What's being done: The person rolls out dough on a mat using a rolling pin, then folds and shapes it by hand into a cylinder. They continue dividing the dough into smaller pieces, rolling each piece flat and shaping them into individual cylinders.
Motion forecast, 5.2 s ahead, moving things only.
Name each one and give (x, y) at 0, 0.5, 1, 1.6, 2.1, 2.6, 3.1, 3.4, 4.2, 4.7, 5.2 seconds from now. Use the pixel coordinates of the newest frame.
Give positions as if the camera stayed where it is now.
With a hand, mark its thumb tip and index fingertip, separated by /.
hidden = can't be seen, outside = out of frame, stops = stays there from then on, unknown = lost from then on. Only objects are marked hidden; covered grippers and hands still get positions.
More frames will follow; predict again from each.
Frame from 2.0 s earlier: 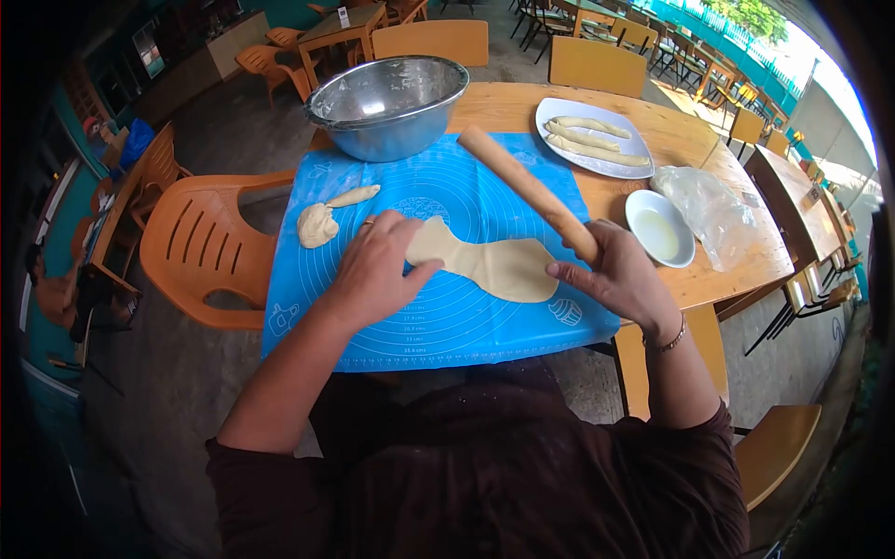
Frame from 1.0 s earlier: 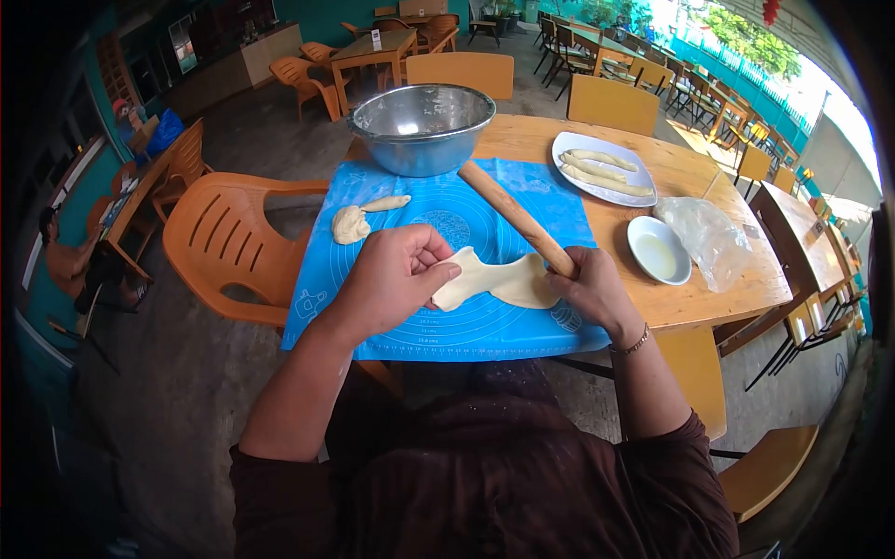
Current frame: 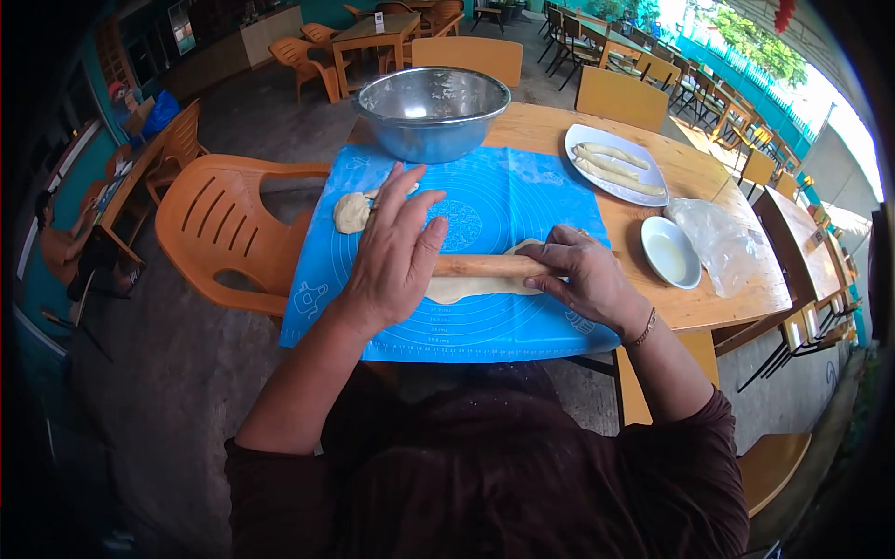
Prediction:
wooden rolling pin: (473, 266) (472, 273) (473, 278) (464, 288) (464, 297) (458, 311) (460, 321) (462, 296) (482, 322) (571, 186) (563, 207)
large piece of dough: (478, 285) (478, 285) (478, 285) (478, 285) (478, 285) (478, 285) (478, 285) (478, 285) (478, 285) (478, 285) (511, 280)
small tapered dough strip: (378, 193) (378, 193) (378, 193) (378, 193) (378, 193) (378, 193) (378, 193) (378, 193) (378, 193) (414, 167) (490, 279)
left hand: (440, 219)/(441, 194) (445, 241)/(421, 205) unknown
right hand: (537, 281)/(527, 250) (503, 251)/(514, 222) (497, 254)/(522, 201) unknown

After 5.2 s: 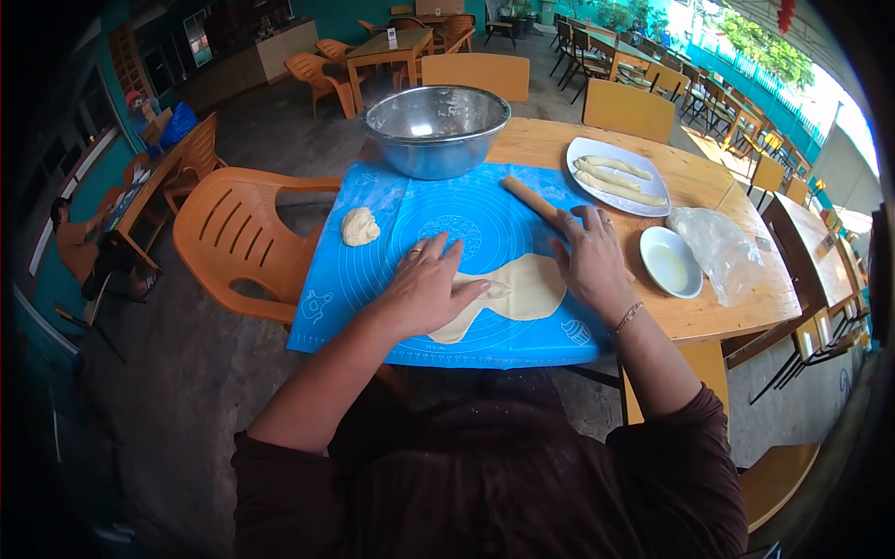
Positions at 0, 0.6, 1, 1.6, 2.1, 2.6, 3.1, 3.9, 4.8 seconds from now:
wooden rolling pin: (557, 219) (582, 216) stops
large piece of dough: (506, 291) (495, 291) (509, 282) (507, 217) (504, 175) (521, 156) (492, 192) (506, 180) (447, 189)
left hand: (473, 282)/(460, 239) (467, 303)/(449, 276) (507, 264)/(515, 253) (438, 126)/(500, 134) (514, 199)/(452, 171) (541, 321)/(517, 260) (486, 290)/(480, 236) (476, 257)/(463, 227) (433, 137)/(468, 167)
right hand: (554, 241)/(563, 205) (529, 267)/(540, 261) (530, 217)/(489, 244) (451, 145)/(462, 156) (485, 161)/(479, 149) (488, 141)/(505, 175) (474, 206)/(484, 199) (486, 180)/(493, 175) (513, 280)/(532, 236)

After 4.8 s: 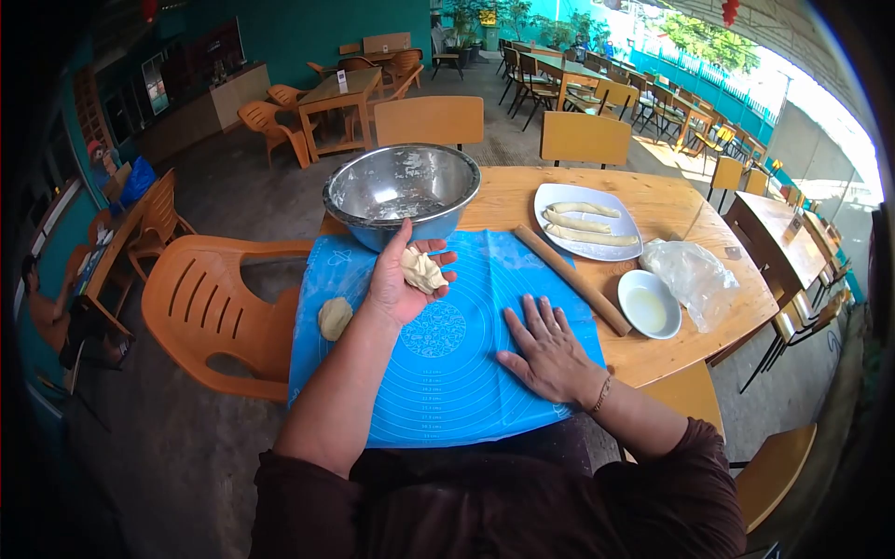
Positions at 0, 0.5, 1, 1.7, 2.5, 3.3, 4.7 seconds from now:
large piece of dough: (422, 270) (440, 283) (429, 285) (434, 285) (439, 285) (441, 288) (432, 280)
clear plastic flour bag: (691, 279) (691, 279) (691, 279) (691, 279) (685, 273) (683, 263) (692, 287)
left hand: (401, 217)/(441, 243) (429, 235)/(466, 259) (406, 242)/(458, 252) (427, 234)/(469, 248) (437, 241)/(447, 265) (443, 245)/(453, 272) (430, 236)/(442, 260)
right hand: (500, 355)/(512, 305) (528, 316)/(527, 293) (413, 288)/(427, 253) (434, 275)/(451, 242) (692, 269)/(686, 262) (657, 262)/(655, 258) (740, 287)/(741, 295)

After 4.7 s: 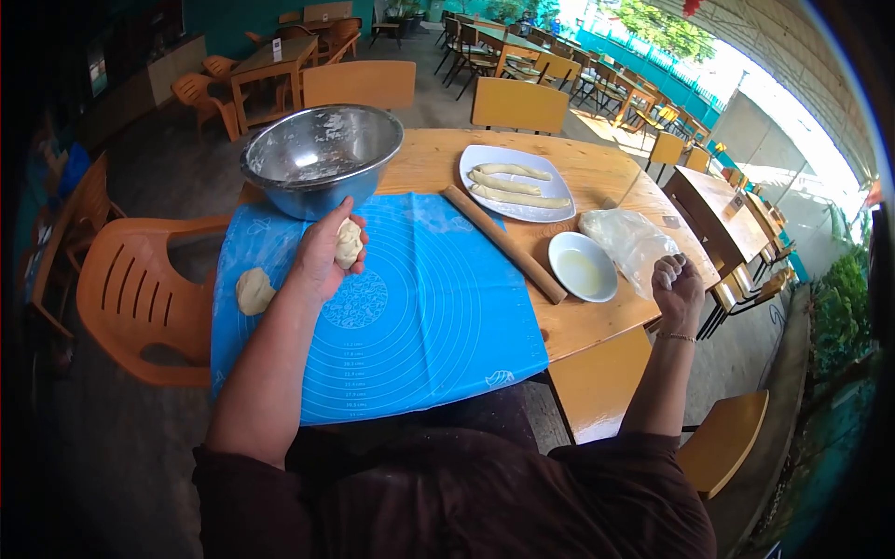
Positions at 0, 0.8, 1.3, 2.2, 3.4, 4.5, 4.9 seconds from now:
large piece of dough: (348, 243) (329, 224) (334, 228) (356, 238) hidden (373, 243) (372, 260)
left hand: (346, 196)/(359, 222) (317, 176)/(337, 199) (325, 179)/(342, 203) (336, 191)/(382, 213) (334, 196)/(405, 204) (352, 205)/(403, 214) (361, 200)/(396, 211)
right hand: (681, 253)/(682, 261) (346, 284)/(365, 235) (404, 335)/(409, 278) (409, 263)/(413, 230) (370, 230)/(373, 205) (365, 239)/(367, 207) (369, 239)/(364, 206)

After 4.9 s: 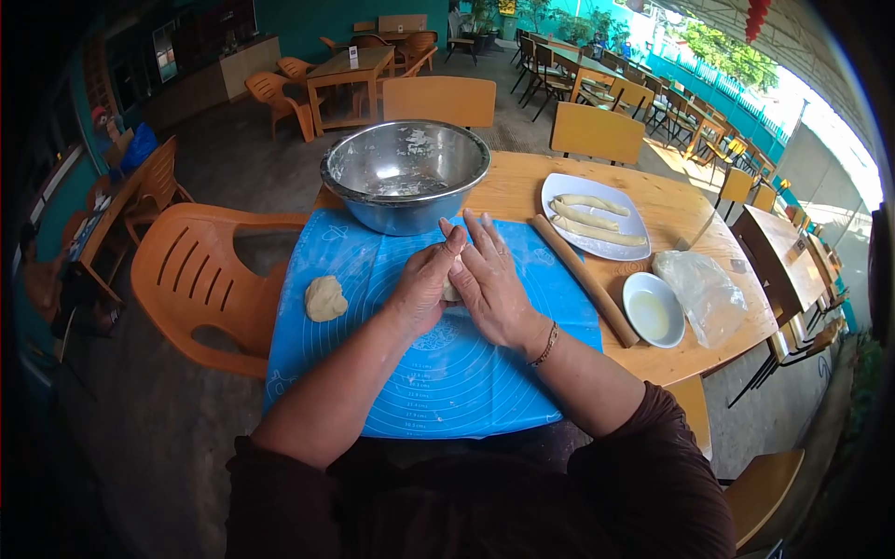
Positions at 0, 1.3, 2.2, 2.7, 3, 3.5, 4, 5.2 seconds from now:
large piece of dough: (452, 284) hidden (444, 263) (445, 268) (457, 252) (441, 257) (440, 278) (472, 264)
left hand: (448, 223)/(479, 236) (481, 235)/(495, 239) (440, 213)/(460, 233) (448, 220)/(465, 241) (424, 217)/(481, 225) (456, 222)/(470, 234) (449, 221)/(459, 247) (497, 275)/(461, 256)
right hand: (452, 263)/(448, 229) (479, 240)/(473, 224) (471, 244)/(463, 230) (486, 232)/(466, 225) (452, 264)/(469, 224) (449, 277)/(447, 236) (483, 230)/(478, 229) (593, 297)/(593, 273)

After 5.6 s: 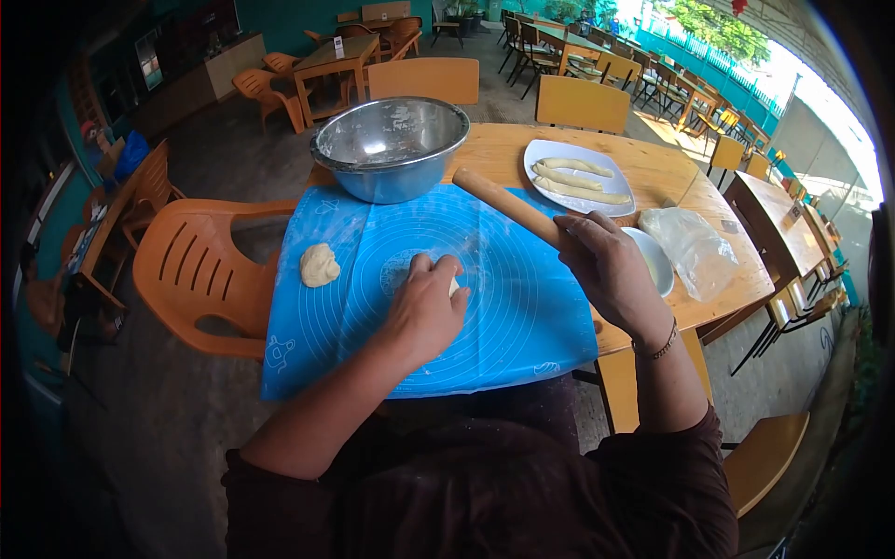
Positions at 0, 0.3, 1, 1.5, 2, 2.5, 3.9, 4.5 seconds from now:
wooden rolling pin: (543, 228) (543, 234) (539, 245) (528, 248) (506, 244) (503, 237) (454, 285) (447, 294)
large piece of dough: (452, 286) (449, 292) (442, 307) (442, 307) (441, 306) hidden (437, 308) (437, 308)
left hand: (471, 297)/(452, 268) (453, 309)/(434, 270) (467, 314)/(460, 248) (470, 311)/(461, 288) (452, 321)/(453, 272) (461, 283)/(431, 252) (430, 278)/(415, 249) (424, 291)/(411, 251)
right hand: (566, 253)/(560, 224) (567, 258)/(562, 229) (564, 273)/(557, 246) (557, 276)/(548, 249) (536, 273)/(529, 241) (531, 268)/(525, 237) (478, 258)/(506, 237) (468, 280)/(496, 239)

